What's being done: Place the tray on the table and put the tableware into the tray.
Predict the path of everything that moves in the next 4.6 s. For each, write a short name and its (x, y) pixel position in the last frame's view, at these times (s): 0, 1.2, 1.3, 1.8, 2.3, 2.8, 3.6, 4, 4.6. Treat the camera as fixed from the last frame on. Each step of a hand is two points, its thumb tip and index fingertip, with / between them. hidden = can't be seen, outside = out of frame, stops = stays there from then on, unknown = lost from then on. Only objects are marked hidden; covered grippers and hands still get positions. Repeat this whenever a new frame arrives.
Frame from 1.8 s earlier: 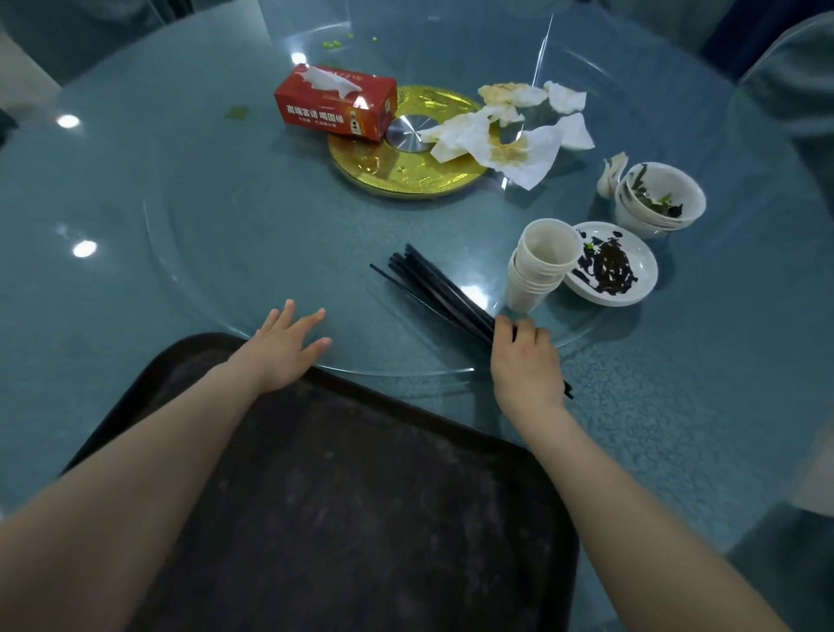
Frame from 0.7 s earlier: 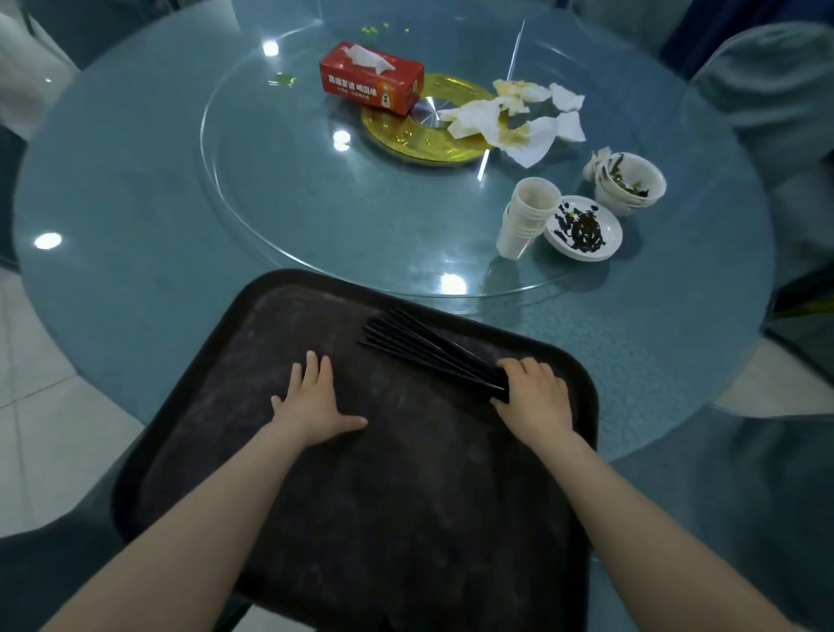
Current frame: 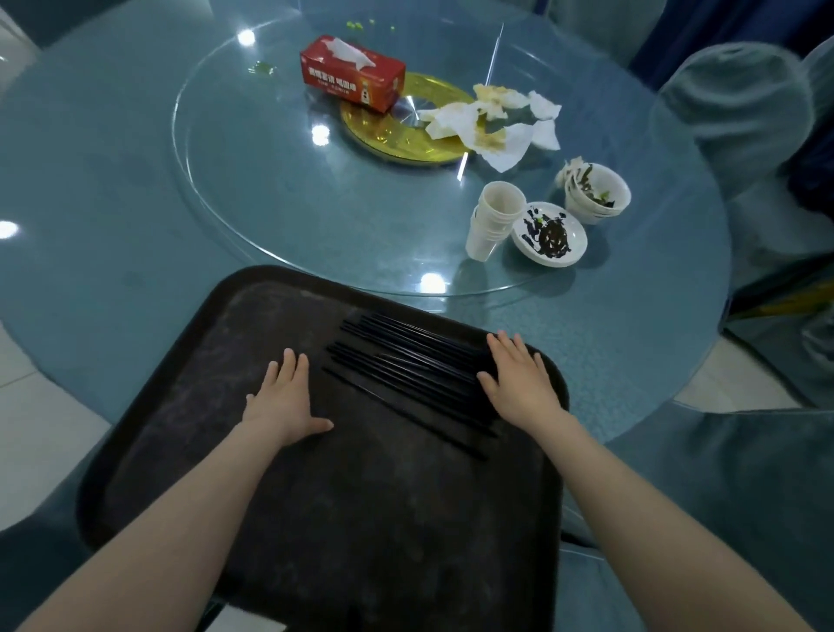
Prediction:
stack of white cups: (494, 220) (482, 216) (477, 214) (338, 307) (235, 318) (225, 324) stops
white saucers with dark sauce: (549, 235) (549, 235) (549, 235) (549, 235) (549, 235) (549, 235) (549, 235) (501, 251) (380, 346)
left hand: (331, 424)/(298, 351) (332, 421)/(298, 348) (332, 421)/(298, 348) (317, 396)/(272, 340) (257, 369)/(223, 327) (327, 346)/(301, 298) (342, 356)/(311, 324) (340, 356)/(310, 325) (299, 409)/(277, 376)
right hand: (481, 368)/(493, 330) (450, 237)/(490, 222) (448, 231)/(482, 222) (323, 307)/(338, 307) (301, 323)/(310, 316) (466, 290)/(471, 277) (456, 280)/(463, 281) (507, 280)/(507, 288) (414, 362)/(419, 358)

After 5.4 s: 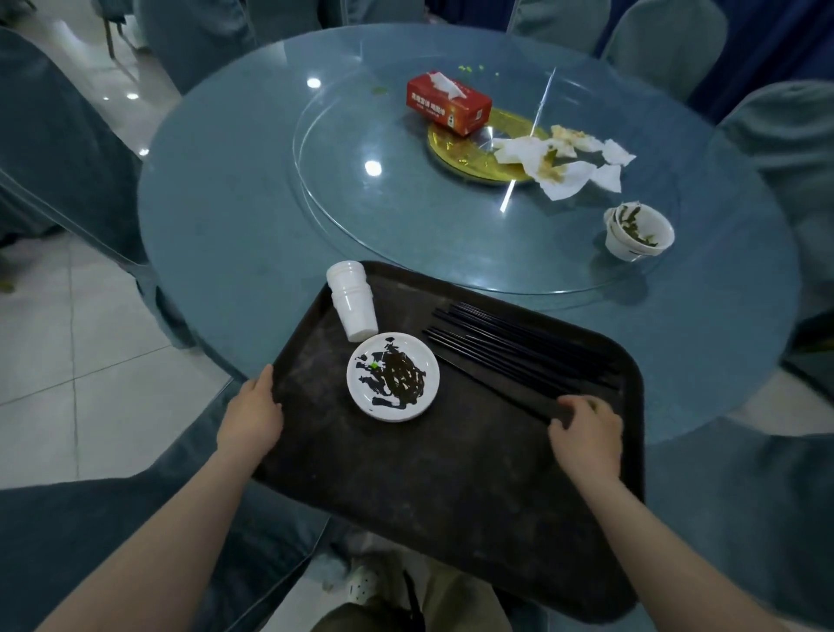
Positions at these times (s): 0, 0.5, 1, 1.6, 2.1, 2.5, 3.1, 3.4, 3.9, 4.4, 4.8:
stack of white bowls with green leftovers: (639, 231) (639, 231) (639, 231) (639, 231) (639, 231) (639, 231) (545, 253) (488, 328) (465, 394) (485, 375) (480, 387)
dark serving tray: (456, 424) (449, 426) (443, 415) stops
left hand: (275, 401)/(265, 366) (262, 416)/(263, 388) (263, 413)/(268, 390) (364, 365)/(356, 327) (432, 321)/(422, 286) (448, 319)/(437, 287) (420, 321)/(406, 290) (398, 341)/(383, 312) (375, 363)/(371, 332) (358, 351)/(349, 317) (366, 303)/(360, 274)
right hand: (556, 420)/(564, 399) (597, 439)/(615, 424) (593, 413)/(599, 404) (572, 368)/(587, 340) (601, 291)/(604, 274) (575, 302)/(575, 285) (560, 273)/(553, 267) (511, 326)/(501, 329) (490, 380)/(486, 377) (501, 341)/(519, 336) (495, 292)/(502, 280)

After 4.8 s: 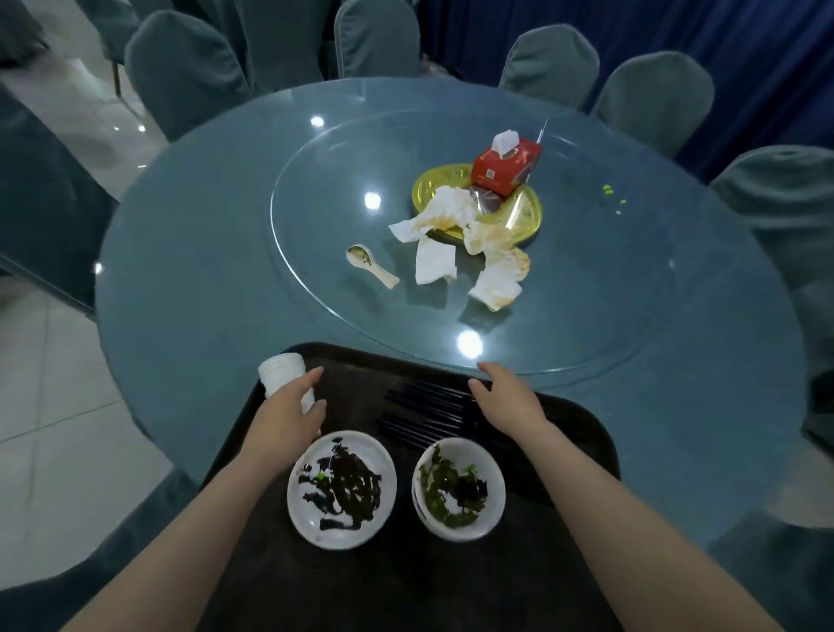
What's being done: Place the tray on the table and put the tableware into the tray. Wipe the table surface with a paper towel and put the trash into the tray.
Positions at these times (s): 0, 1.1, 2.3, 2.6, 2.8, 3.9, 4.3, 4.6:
stack of white soup spoons: (371, 266) (371, 266) (578, 440) (581, 448) (584, 437) (588, 457) stops
left hand: (320, 398)/(317, 362) (363, 333)/(356, 302) (408, 369)/(404, 329) (407, 371)/(402, 331) (408, 369)/(402, 330) (410, 318)/(386, 270) (383, 310)/(369, 256) (378, 307)/(360, 250)
right hand: (469, 378)/(479, 361) (430, 305)/(432, 288) (592, 478)/(582, 468) (573, 472)/(592, 449) (565, 448)/(588, 424) (522, 284)/(525, 266) (498, 259)/(499, 259) (457, 257)/(469, 236)

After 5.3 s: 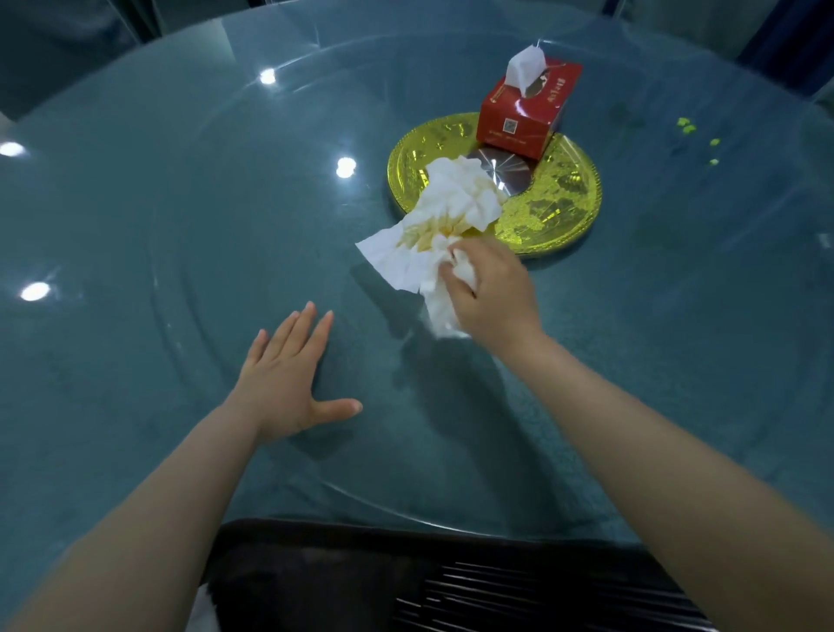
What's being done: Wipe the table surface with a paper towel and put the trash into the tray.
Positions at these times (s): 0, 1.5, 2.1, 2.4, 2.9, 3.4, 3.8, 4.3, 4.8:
stained used paper napkins: (440, 245) (456, 311) (651, 573) outside stops
glass turntable with gold center: (495, 176) (495, 176) (495, 176) (495, 176) (495, 176) (495, 176) (495, 176) (510, 173) (527, 173)
left hand: (361, 401)/(322, 302) (336, 354)/(298, 305) outside/(251, 549) outside outside outside outside (501, 591)/(480, 518) (530, 537)/(540, 487)
right hand: (449, 267)/(452, 257) (467, 335)/(453, 317) (683, 619)/(662, 545) outside outside outside outside/(826, 624) (796, 484)/(735, 406) (750, 480)/(675, 438)

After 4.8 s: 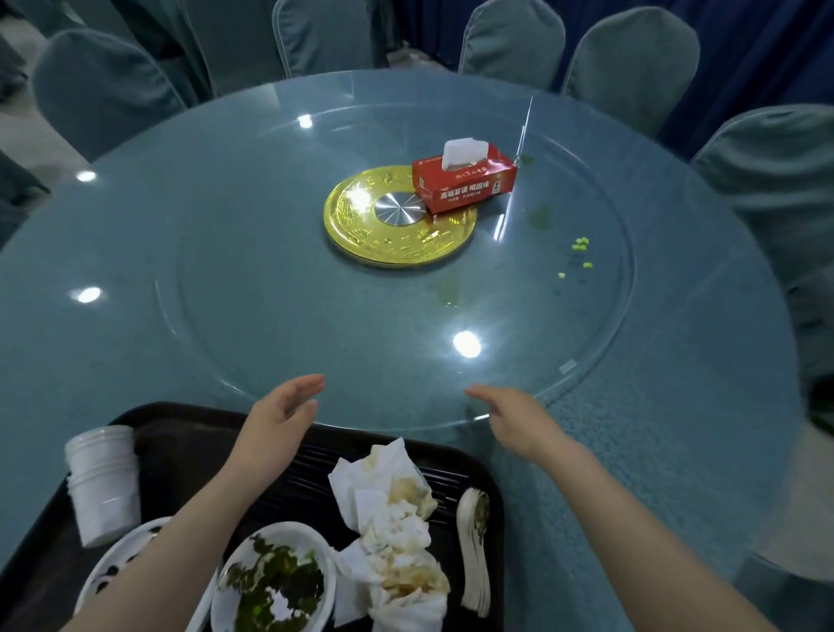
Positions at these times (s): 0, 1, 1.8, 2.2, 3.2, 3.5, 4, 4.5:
small cluster of green vegetable scraps: (580, 244) (580, 244) (580, 244) (546, 281) (454, 383) (455, 380) (408, 414) (307, 571)
green vegetable scrap: (562, 275) (562, 275) (562, 275) (517, 307) (382, 403) (352, 419) (281, 498) (288, 580)
left hand: (312, 402)/(324, 378) (294, 396)/(303, 368) (397, 376)/(397, 338) (407, 375)/(414, 353) (383, 404)/(380, 402) (353, 421)/(346, 422) (279, 509)/(271, 511) (241, 591)/(255, 572)
right hand: (502, 412)/(467, 386) (509, 392)/(498, 374) (475, 369)/(451, 356) (475, 393)/(449, 373) (481, 395)/(460, 386) (476, 391)/(457, 381) (410, 427)/(402, 423) (320, 554)/(304, 545)

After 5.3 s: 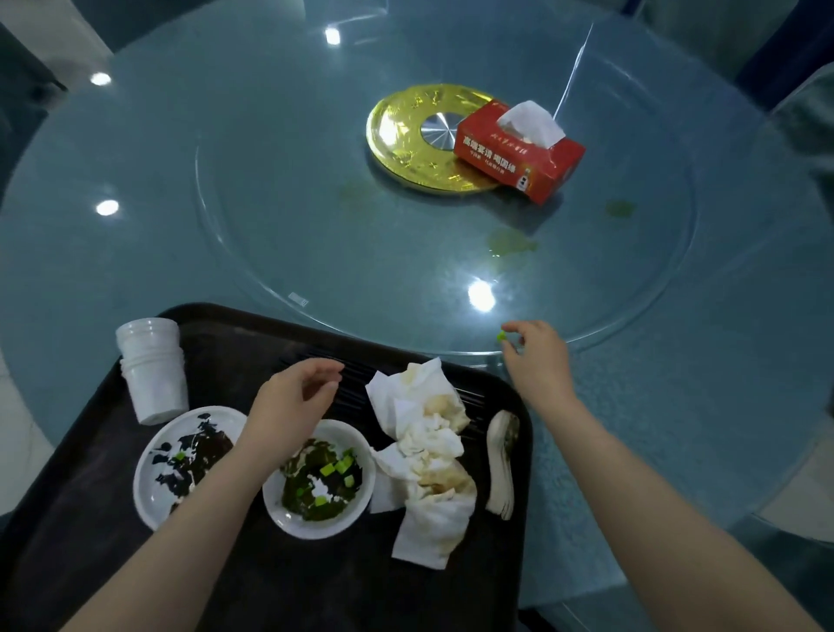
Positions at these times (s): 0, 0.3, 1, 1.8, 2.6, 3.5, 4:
red tissue box: (519, 152) (519, 152) (519, 152) (519, 152) (519, 152) (422, 199) (450, 184)
green vegetable scrap: (502, 336) (491, 351) (321, 497) (321, 497) hidden hidden hidden
left hand: (330, 384)/(343, 367) (294, 387)/(304, 365) (188, 454)/(198, 431) (290, 360)/(304, 340) (386, 320)/(315, 271) (355, 318)/(293, 258) (362, 320)/(296, 262)
right hand: (506, 342)/(503, 329) (502, 354)/(487, 347) (373, 425)/(359, 419) (505, 349)/(514, 332) (503, 260)/(498, 254) (449, 182)/(448, 179) (511, 132)/(508, 129)

